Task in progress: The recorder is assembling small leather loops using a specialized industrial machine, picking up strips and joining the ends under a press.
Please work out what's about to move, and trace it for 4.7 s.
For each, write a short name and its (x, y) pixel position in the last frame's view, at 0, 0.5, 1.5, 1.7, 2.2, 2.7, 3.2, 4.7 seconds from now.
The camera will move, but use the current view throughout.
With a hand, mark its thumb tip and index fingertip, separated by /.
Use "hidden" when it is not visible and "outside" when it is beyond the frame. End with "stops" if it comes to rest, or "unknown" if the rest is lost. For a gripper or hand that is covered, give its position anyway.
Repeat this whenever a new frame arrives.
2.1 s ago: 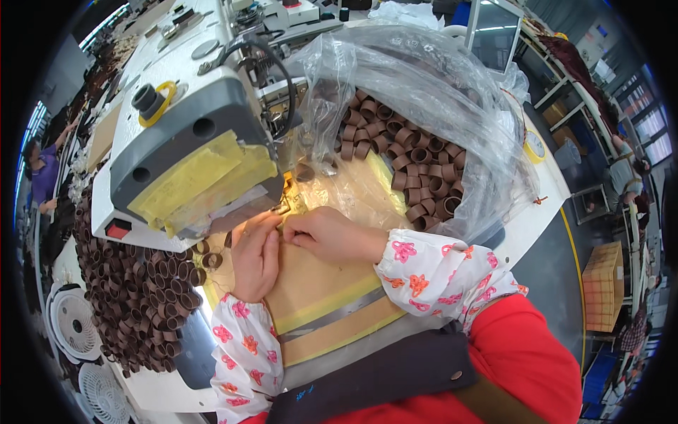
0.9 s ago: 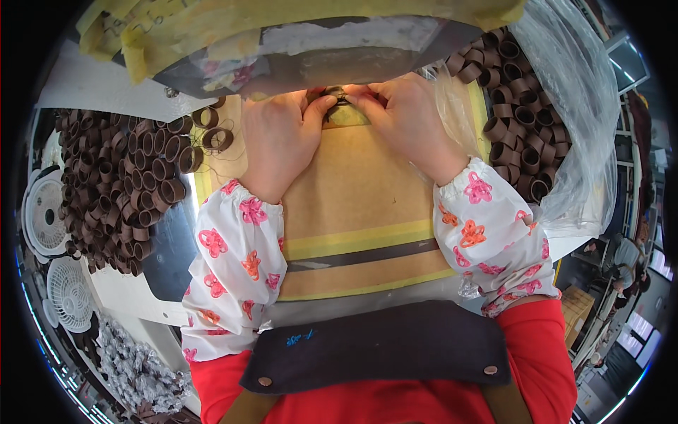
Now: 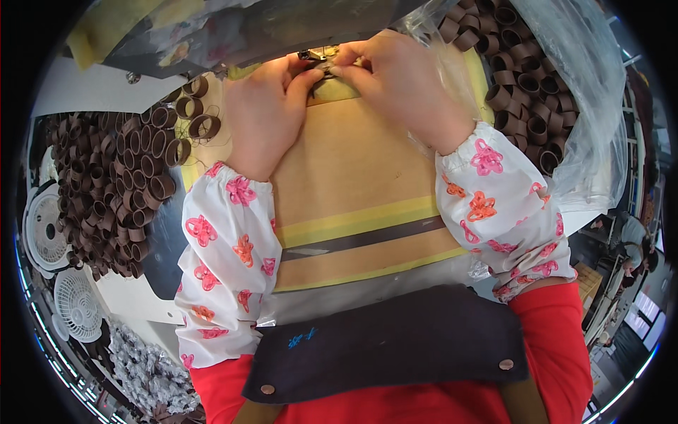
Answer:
brown leather loop: (325, 71) (332, 66) (220, 97) stops
brown leather loop: hidden hidden (393, 58) (341, 75) (336, 94) (332, 77) (329, 70) (329, 69)
left hand: (313, 73)/(302, 69) (317, 73)/(295, 81) (307, 78)/(295, 62) (320, 84)/(314, 79) (317, 99)/(309, 93) (318, 91)/(306, 79) (320, 77)/(307, 68) (320, 70)/(307, 67)
right hand: (345, 68)/(352, 66) (337, 70)/(345, 63) (410, 52)/(404, 45) (358, 68)/(357, 58) (345, 79)/(350, 59) (345, 90)/(352, 73) (347, 74)/(353, 67) (345, 70)/(355, 67)

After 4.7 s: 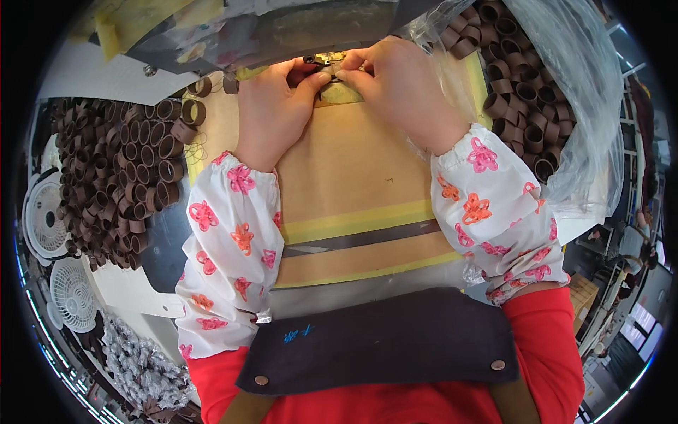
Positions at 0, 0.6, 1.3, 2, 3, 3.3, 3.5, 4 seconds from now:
brown leather loop: (332, 73) (323, 109) (205, 141) (205, 141) (205, 141) (205, 141) (205, 141) hidden
brown leather loop: hidden hidden (335, 103) (333, 76) (326, 74) (329, 72) (322, 74) (237, 110)
left hand: (323, 74)/(311, 70) (330, 125)/(308, 118) (314, 102)/(309, 103) (321, 77)/(286, 101) (317, 77)/(299, 76) (322, 77)/(300, 75) (320, 90)/(301, 94) (216, 108)/(213, 99)
right hand: (347, 75)/(357, 72) (346, 111)/(350, 101) (340, 114)/(333, 103) (352, 72)/(359, 69) (349, 73)/(353, 73) (348, 71)/(354, 69) (338, 83)/(345, 74) (470, 45)/(463, 32)

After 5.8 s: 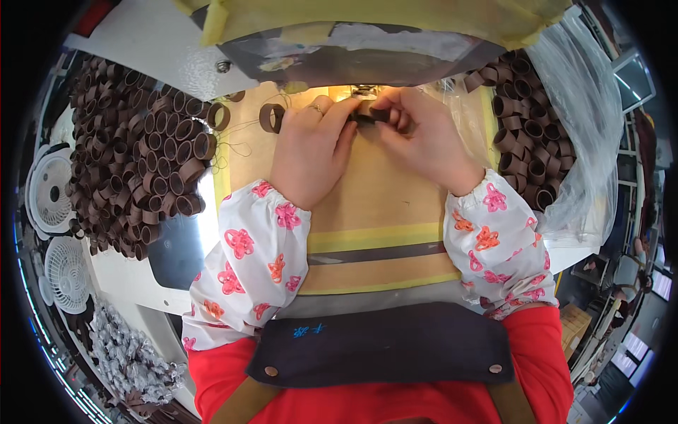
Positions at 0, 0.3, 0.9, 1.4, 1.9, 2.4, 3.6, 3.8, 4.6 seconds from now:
brown leather loop: (370, 111) (362, 108) (359, 97) (362, 96) (357, 95) (356, 91) (237, 140) stops
left hand: (352, 129)/(356, 106) (357, 119)/(349, 105) (355, 101)/(340, 90) (352, 98)/(337, 91) (352, 98)/(337, 90) (352, 97)/(337, 88) (349, 123)/(346, 109) (350, 117)/(344, 102) (348, 114)/(340, 106)
right hand: (379, 126)/(381, 111) (377, 120)/(378, 112) (377, 99)/(385, 98) (381, 97)/(388, 98) (379, 97)/(384, 99) (374, 98)/(383, 97) (371, 123)/(363, 114) (375, 115)/(379, 108) (374, 116)/(378, 109)

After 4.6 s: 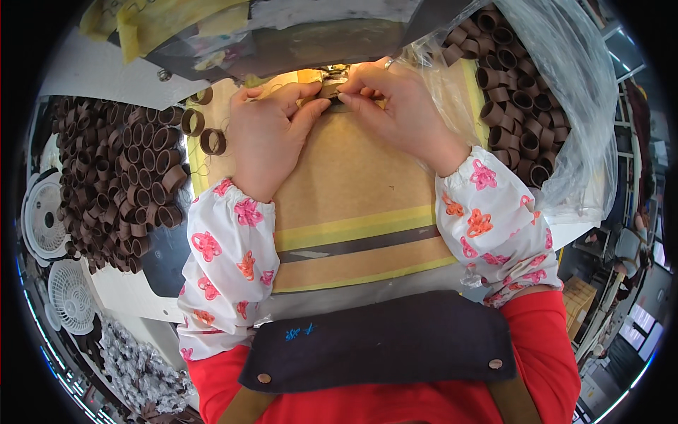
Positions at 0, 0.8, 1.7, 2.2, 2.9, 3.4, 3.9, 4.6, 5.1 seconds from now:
brown leather loop: (331, 92) (333, 80) (337, 77) (238, 116) stops
brown leather loop: hidden hidden hidden hidden (386, 75) (348, 98) (337, 104) (355, 97) (335, 92)
left hand: (323, 101)/(315, 93) (329, 83)/(306, 91) (329, 83)/(311, 80) (230, 136)/(221, 151) (314, 89)/(308, 68) (329, 117)/(328, 100) (318, 104)/(317, 96) (335, 109)/(331, 93) (329, 101)/(315, 89)
right hand: (350, 100)/(354, 93) (353, 84)/(361, 80) (350, 84)/(359, 81) (383, 92)/(390, 83) (399, 72)/(396, 63) (357, 97)/(353, 94) (350, 101)/(355, 90) (367, 93)/(373, 86) (348, 100)/(351, 94)

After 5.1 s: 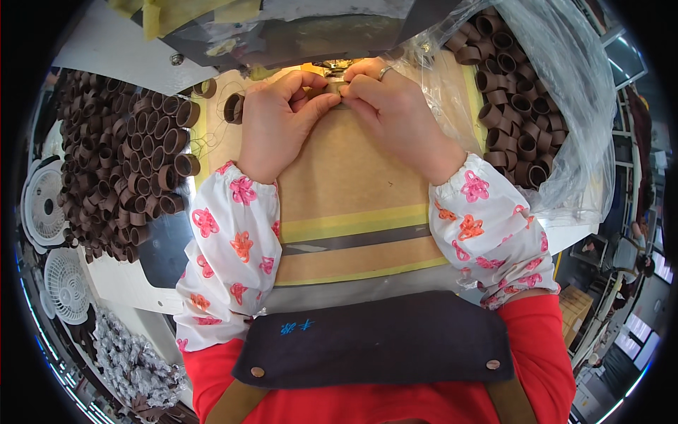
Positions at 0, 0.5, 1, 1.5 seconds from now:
brown leather loop: (337, 90) (337, 80) (338, 78) (331, 78)
left hand: (331, 99)/(318, 87) (334, 83)/(318, 78) (336, 81)/(318, 79) (325, 82)/(312, 79)
right hand: (349, 99)/(353, 93) (354, 81)/(360, 78) (358, 78)/(364, 78) (347, 79)/(357, 81)

